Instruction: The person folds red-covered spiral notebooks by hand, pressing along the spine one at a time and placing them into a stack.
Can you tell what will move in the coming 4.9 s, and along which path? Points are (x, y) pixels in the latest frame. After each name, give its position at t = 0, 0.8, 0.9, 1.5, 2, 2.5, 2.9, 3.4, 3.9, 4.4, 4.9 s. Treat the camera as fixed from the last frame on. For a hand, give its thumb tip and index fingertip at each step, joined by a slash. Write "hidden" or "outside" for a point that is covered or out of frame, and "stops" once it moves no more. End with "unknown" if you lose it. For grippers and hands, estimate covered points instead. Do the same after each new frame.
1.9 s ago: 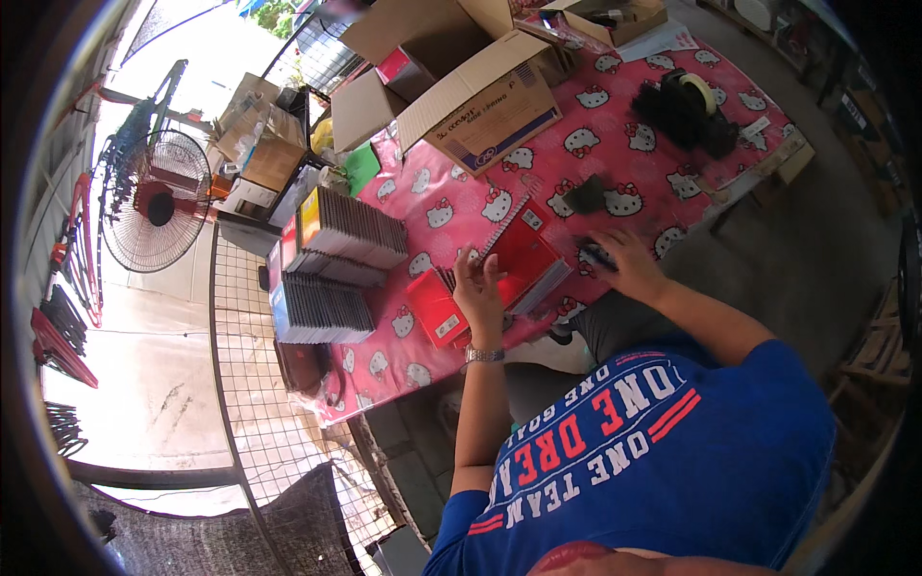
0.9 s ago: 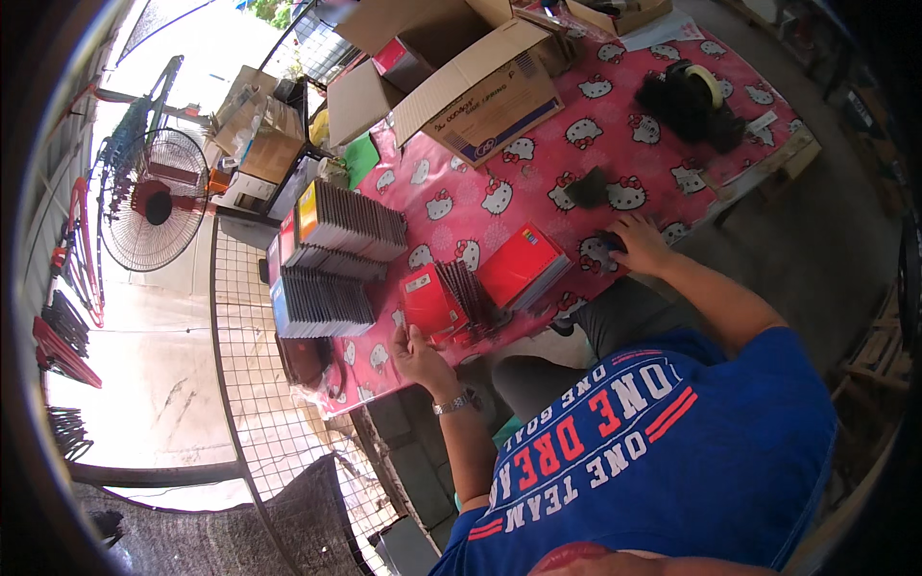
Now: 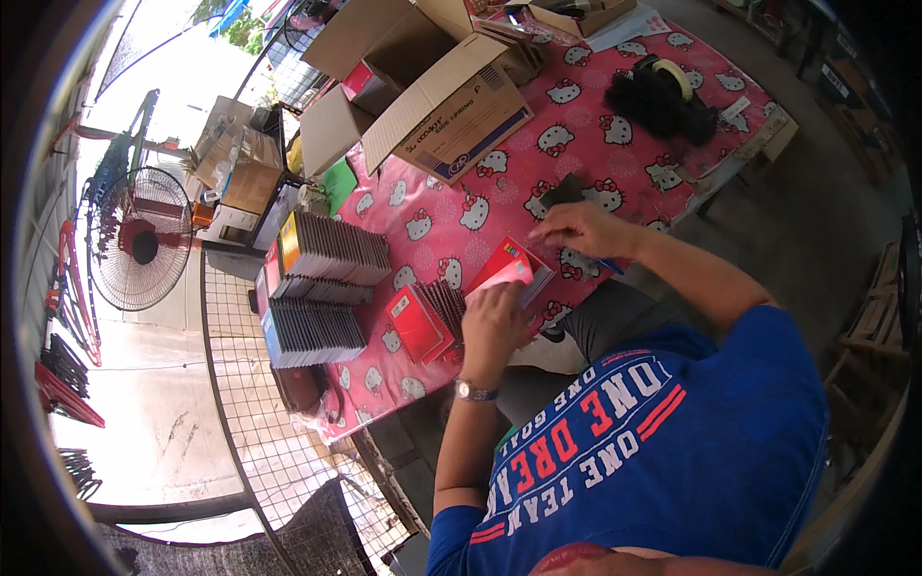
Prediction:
blue-handled pliers: (608, 264) (608, 264) (608, 264) (608, 264) (608, 264) (608, 264) (608, 264) (608, 264) (523, 254) (489, 299) (594, 238)
dark green pad: (563, 193) (563, 193) (563, 193) (511, 219) (515, 246) (505, 239) (481, 253) (569, 192) stops
red spiral notebook: (503, 274) (504, 278) (504, 278) (497, 292) (499, 283) (495, 281) (497, 282) (487, 257) (477, 250) (490, 251) (417, 323)
left hand: (517, 301)/(516, 283) (511, 271)/(505, 256) (512, 275)/(504, 260) (502, 283)/(490, 275) (514, 279)/(492, 268) (503, 276)/(480, 263) (487, 277)/(465, 266) (464, 275)/(459, 271) (457, 275)/(461, 276) (470, 289)/(465, 278) (386, 289)/(386, 281)
right hand: (553, 236)/(540, 229) (522, 249)/(501, 237) (524, 258)/(512, 246) (525, 222)/(513, 194) (532, 238)/(497, 249) (523, 256)/(506, 247) (492, 254)/(477, 256) (580, 234)/(575, 203) (538, 264)/(524, 240) (505, 303)/(483, 280) (599, 244)/(593, 225)

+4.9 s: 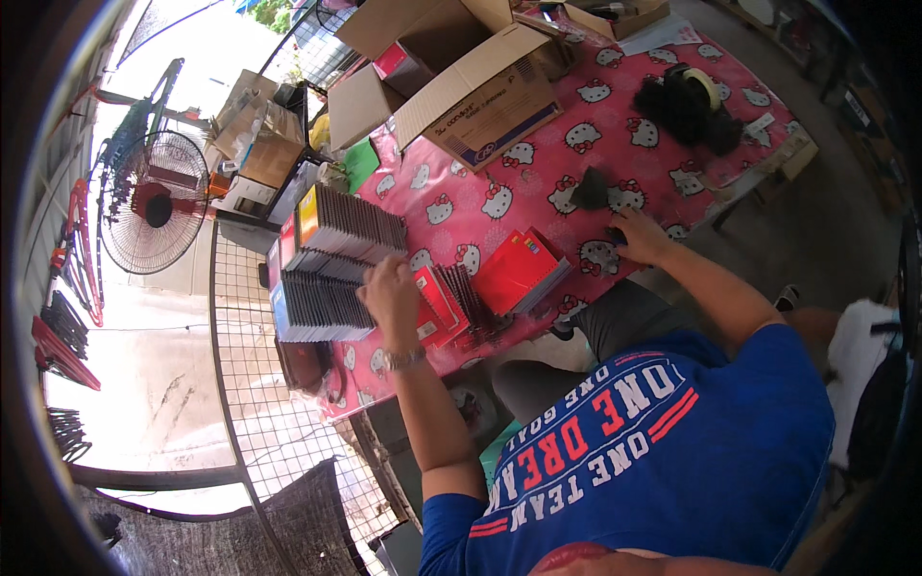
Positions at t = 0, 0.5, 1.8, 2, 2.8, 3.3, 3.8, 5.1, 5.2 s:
dark green pad: (591, 189) (591, 189) (591, 189) (591, 189) (591, 189) (591, 189) (591, 189) (565, 179) (564, 174)
left hand: (402, 270)/(403, 262) (532, 288)/(529, 270) (519, 267)/(515, 248) (521, 266)/(517, 246) (524, 265)/(517, 251) (522, 261)/(515, 249) (527, 264)/(518, 244) (527, 259)/(512, 250) (520, 258)/(504, 249)
right hand: (617, 244)/(612, 225) (663, 108)/(663, 101) (618, 122)/(609, 116) (605, 118)/(595, 115) (541, 247)/(528, 239) (547, 245)/(535, 240) (537, 251)/(538, 241) (557, 197)/(558, 166) (547, 202)/(548, 169)

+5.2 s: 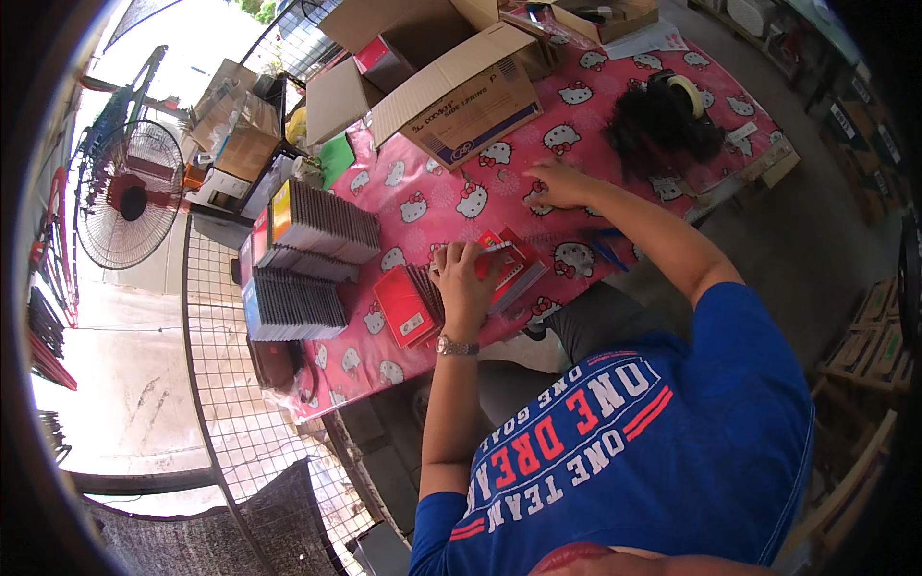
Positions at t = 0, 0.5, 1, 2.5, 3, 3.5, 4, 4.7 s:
dark green pad: (545, 174) (564, 194) (564, 194) (498, 228) (507, 229) (544, 200) (566, 195) (552, 207)
left hand: (497, 258)/(481, 248) (498, 257)/(481, 249) (496, 261)/(482, 254) (472, 267)/(464, 255) (481, 266)/(467, 253) (483, 257)/(464, 254) (486, 256)/(472, 254) (488, 263)/(471, 252)
right hand: (525, 202)/(528, 169) (511, 252)/(510, 237) (505, 259)/(508, 246) (510, 230)/(492, 233) (521, 220)/(489, 233) (545, 218)/(538, 193) (494, 250)/(494, 235) (555, 226)/(549, 201)

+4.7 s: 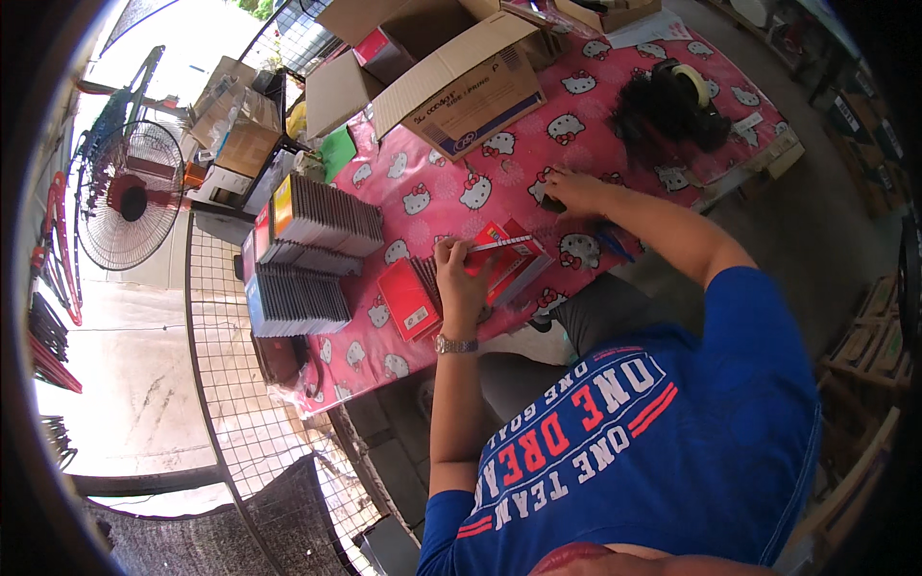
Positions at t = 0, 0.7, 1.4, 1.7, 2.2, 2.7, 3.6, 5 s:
blue-handled pliers: (609, 239) (609, 239) (609, 239) (600, 238) (482, 295) (563, 228) (611, 229) (611, 229)
dark green pad: (555, 197) (491, 228) (528, 181) (569, 184) stops
red spiral notebook: (497, 259) (496, 267) (496, 250) (485, 233) (494, 228) (400, 269) (406, 298) (406, 298)
red spiral notebook: hidden hidden hidden (491, 268) (491, 268) (491, 268) (500, 276) (510, 256)
left hand: (491, 256)/(473, 245) (488, 259)/(473, 244) (473, 249)/(463, 242) (460, 253)/(455, 247) (464, 259)/(462, 246) (399, 300)/(395, 292) (517, 295)/(520, 277) (511, 264)/(504, 245)
right hand: (557, 217)/(551, 191) (500, 236)/(479, 239) (529, 205)/(518, 186) (600, 247)/(602, 207) (505, 288)/(490, 251) (561, 244)/(555, 218) (635, 135)/(635, 123) (526, 254)/(510, 234)

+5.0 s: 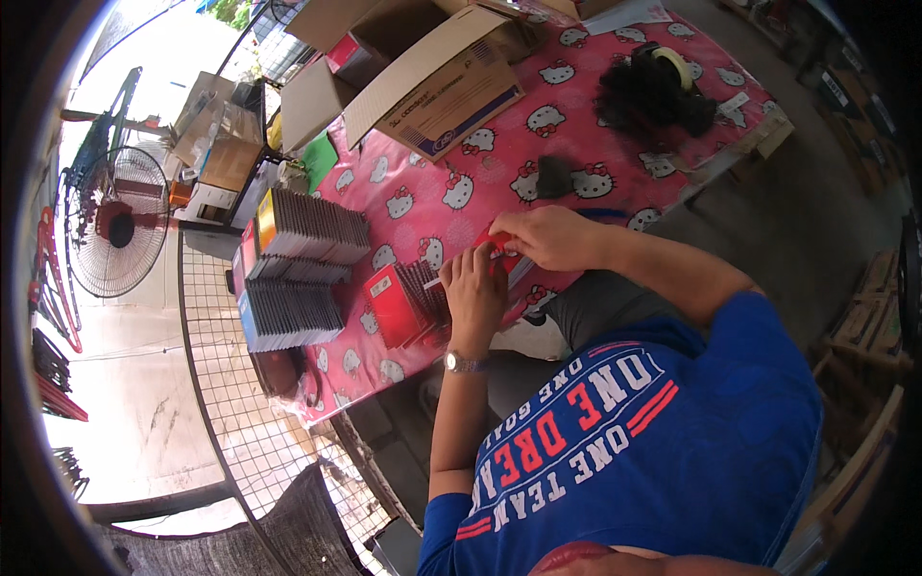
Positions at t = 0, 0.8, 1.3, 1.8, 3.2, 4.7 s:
blue-handled pliers: (601, 215) (601, 215) (601, 215) (601, 215) (572, 223) (613, 202)
dark green pad: (555, 177) (502, 231) (502, 229) (484, 230) (432, 228) (438, 224)
red spiral notebook: (491, 259) (491, 265) (488, 268) (478, 267) (482, 241) (392, 293)
left hand: (497, 263)/(489, 245) (498, 266)/(481, 251) (497, 261)/(473, 247) (468, 264)/(448, 252) (456, 248)/(451, 246) (384, 290)/(367, 278)
right hand: (511, 254)/(493, 234) (525, 239)/(487, 235) (523, 232)/(485, 233) (499, 238)/(473, 238) (572, 239)/(570, 205) (449, 232)/(437, 224)

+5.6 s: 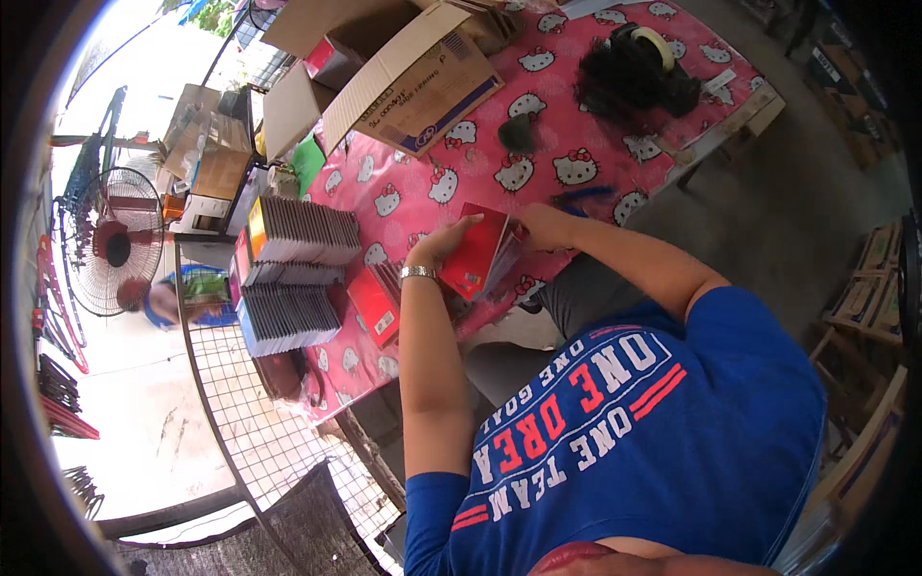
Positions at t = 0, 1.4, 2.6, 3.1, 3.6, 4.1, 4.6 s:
bunch of unbound red notebooks: (475, 251) (452, 256) stops
left hand: (473, 219)/(465, 225) (447, 228)/(456, 233) (444, 227)/(450, 225) (441, 228)/(446, 227) (446, 228)/(452, 226) (441, 236)/(447, 232) (436, 237)/(440, 232)
right hand: (516, 254)/(508, 234) (502, 243)/(497, 236) (504, 246)/(492, 231) (505, 245)/(488, 230) (498, 244)/(491, 226) (512, 246)/(498, 231) (510, 239)/(492, 226)

